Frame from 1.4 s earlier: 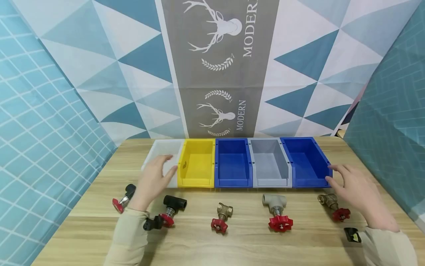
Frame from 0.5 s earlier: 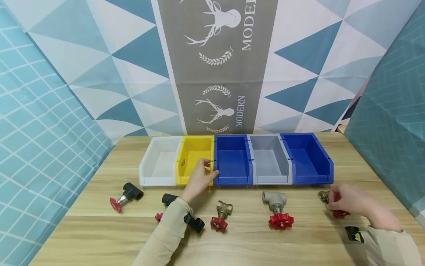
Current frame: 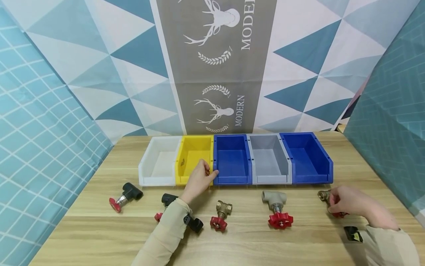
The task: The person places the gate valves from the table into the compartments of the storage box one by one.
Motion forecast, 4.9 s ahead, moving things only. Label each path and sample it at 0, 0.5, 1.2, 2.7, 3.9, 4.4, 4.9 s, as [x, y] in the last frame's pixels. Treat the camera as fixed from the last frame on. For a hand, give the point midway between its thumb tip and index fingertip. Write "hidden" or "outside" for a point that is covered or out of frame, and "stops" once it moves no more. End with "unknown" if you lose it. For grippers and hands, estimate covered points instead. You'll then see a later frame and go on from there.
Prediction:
brass gate valve with red handwheel: [330, 201] [329, 199] [328, 199] [329, 193] [329, 182] [324, 177] [319, 173]
right hand: [331, 211] [333, 214] [334, 212] [329, 194] [328, 183] [325, 176] [320, 172]

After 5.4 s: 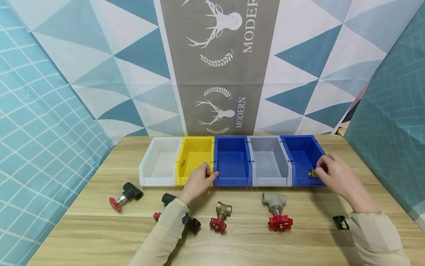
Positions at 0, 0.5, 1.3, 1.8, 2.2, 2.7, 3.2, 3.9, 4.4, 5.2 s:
brass gate valve with red handwheel: [317, 172] [311, 171] [305, 172] [304, 171] [303, 170] stops
right hand: [318, 169] [311, 168] [303, 169] [302, 167] [302, 165] [302, 165] [301, 166] [300, 170] [299, 172] [299, 173]

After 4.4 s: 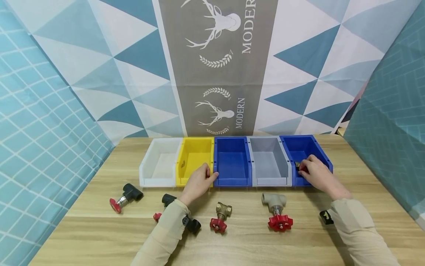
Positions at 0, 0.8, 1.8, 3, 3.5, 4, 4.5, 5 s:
right hand: [299, 172] [299, 173] [298, 171] [272, 207] [269, 220] [269, 226] [272, 226] [272, 224]

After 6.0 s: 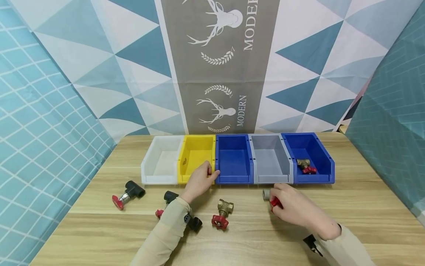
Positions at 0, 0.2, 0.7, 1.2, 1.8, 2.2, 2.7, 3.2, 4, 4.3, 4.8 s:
gray gate valve with red handwheel: [273, 199] [272, 197] [273, 195] [273, 191] [274, 185] [273, 179] [274, 175] [273, 171] [272, 167] stops
right hand: [272, 207] [271, 204] [273, 201] [273, 195] [274, 186] [275, 181] [274, 174] [274, 171] [270, 167] [269, 167] [266, 167]

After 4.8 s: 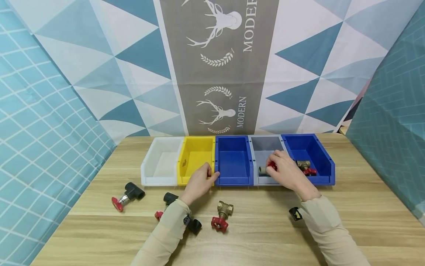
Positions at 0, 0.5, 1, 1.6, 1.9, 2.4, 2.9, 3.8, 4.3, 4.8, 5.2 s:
right hand: [266, 168] [264, 168] [263, 165] [262, 166] [261, 164] [260, 165] [261, 171] [260, 170] [255, 167] [240, 181] [227, 196]

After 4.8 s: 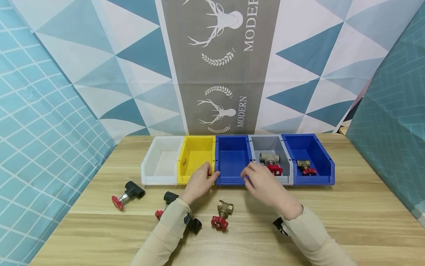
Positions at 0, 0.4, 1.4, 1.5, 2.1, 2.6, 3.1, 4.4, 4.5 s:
brass gate valve with red handwheel: [222, 214] [222, 214] [220, 216] [220, 216] [220, 216] [219, 216] [223, 213] [228, 201] [229, 199]
right hand: [240, 180] [227, 196] [211, 226] [210, 227] [211, 225] [212, 225] [219, 217] [226, 204] [226, 202]

